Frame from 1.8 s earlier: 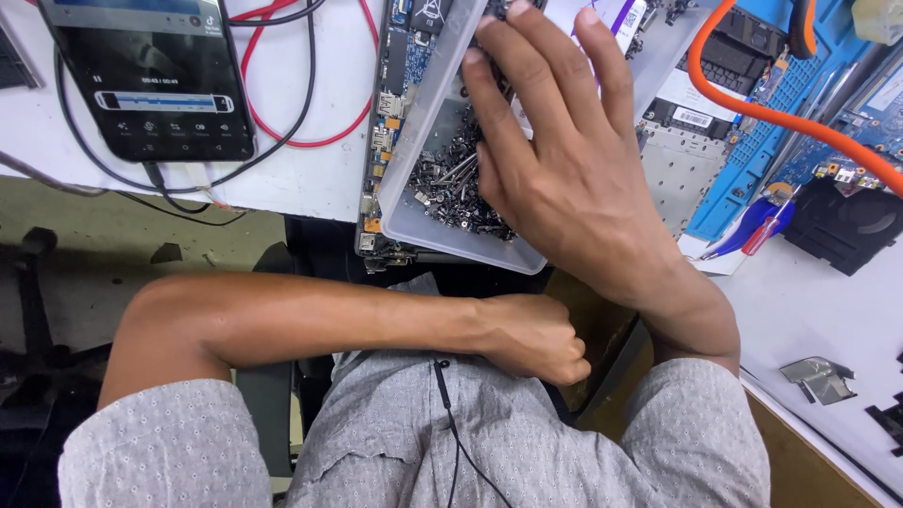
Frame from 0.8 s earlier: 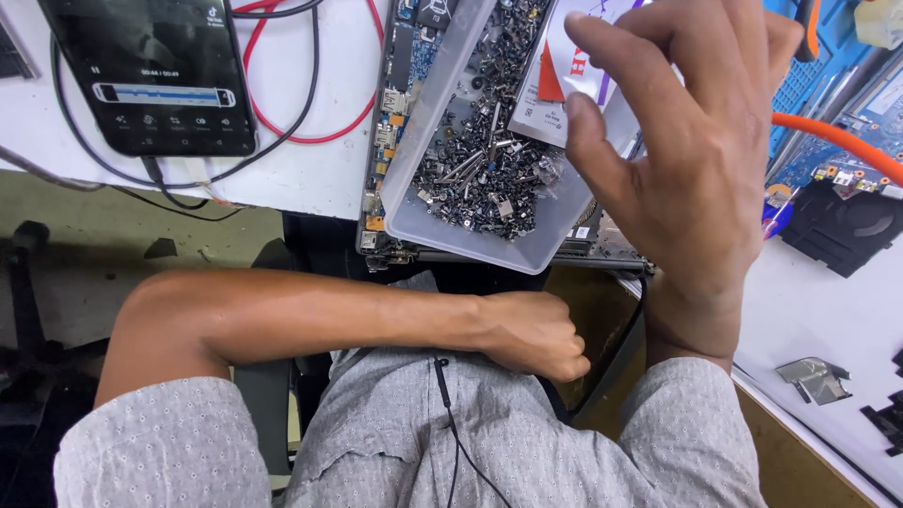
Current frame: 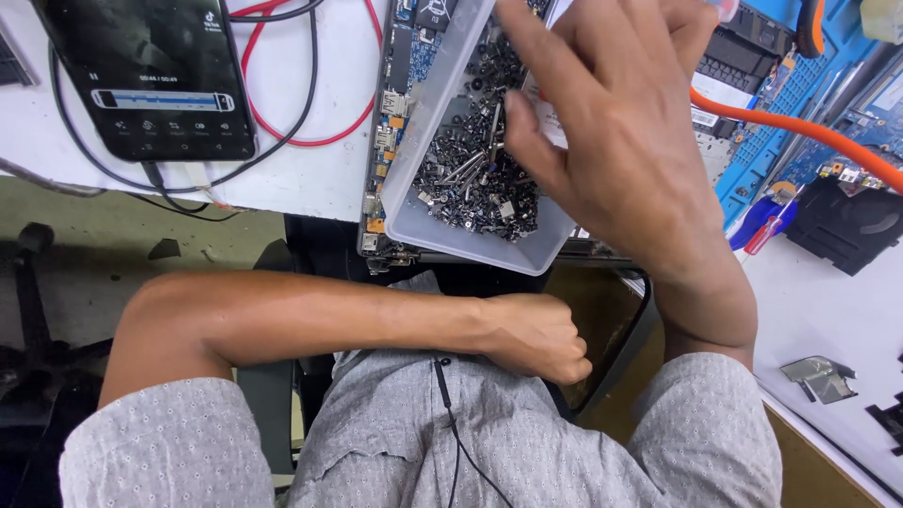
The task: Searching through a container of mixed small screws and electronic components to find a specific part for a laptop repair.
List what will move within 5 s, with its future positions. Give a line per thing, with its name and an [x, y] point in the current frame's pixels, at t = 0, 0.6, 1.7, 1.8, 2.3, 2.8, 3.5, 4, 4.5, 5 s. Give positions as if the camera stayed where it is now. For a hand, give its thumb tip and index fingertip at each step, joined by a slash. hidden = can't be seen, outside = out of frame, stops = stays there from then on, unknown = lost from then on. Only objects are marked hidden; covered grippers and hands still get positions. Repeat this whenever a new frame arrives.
right hand: [515, 87]/[494, 17] [520, 78]/[506, 9] [548, 55]/[516, 1] [520, 85]/[484, 51] [495, 74]/[493, 16] [515, 82]/[498, 13] [567, 17]/[608, 21] [534, 17]/[528, 4] [495, 34]/outside [515, 83]/[476, 84]

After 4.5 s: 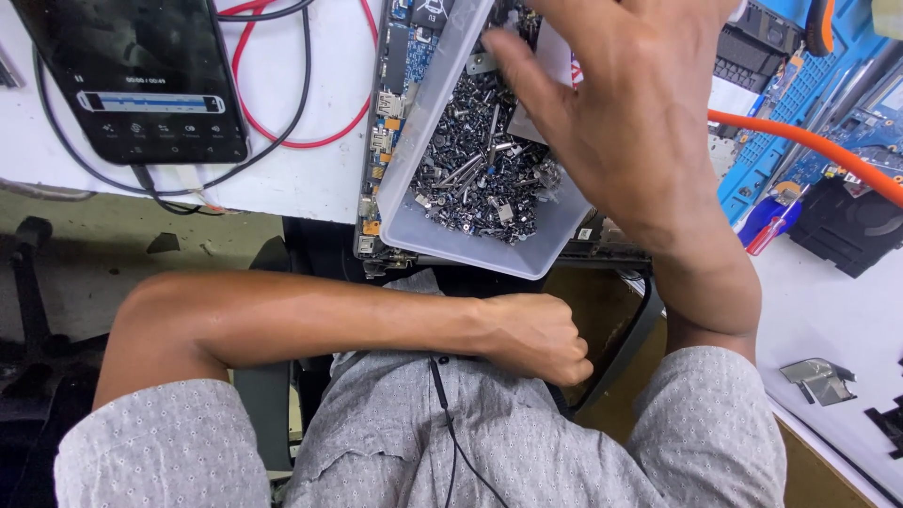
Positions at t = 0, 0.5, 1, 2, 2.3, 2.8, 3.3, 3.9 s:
right hand: [498, 36]/outside [519, 89]/[478, 90] [499, 120]/[476, 111] [487, 64]/[503, 61] [486, 78]/[507, 51] [497, 60]/[509, 65] [564, 129]/[570, 146] [522, 285]/[521, 283]

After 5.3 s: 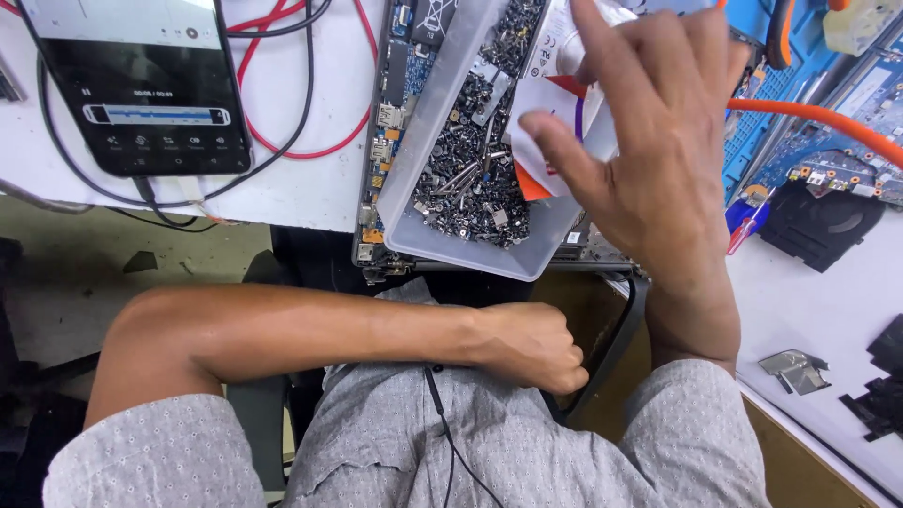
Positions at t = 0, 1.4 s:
white HYFIX card: [550, 134] [470, 158]
laptop hard drive with white label: [562, 59] [524, 179]
right hand: [522, 106]/[566, 9] [575, 16]/[582, 18]

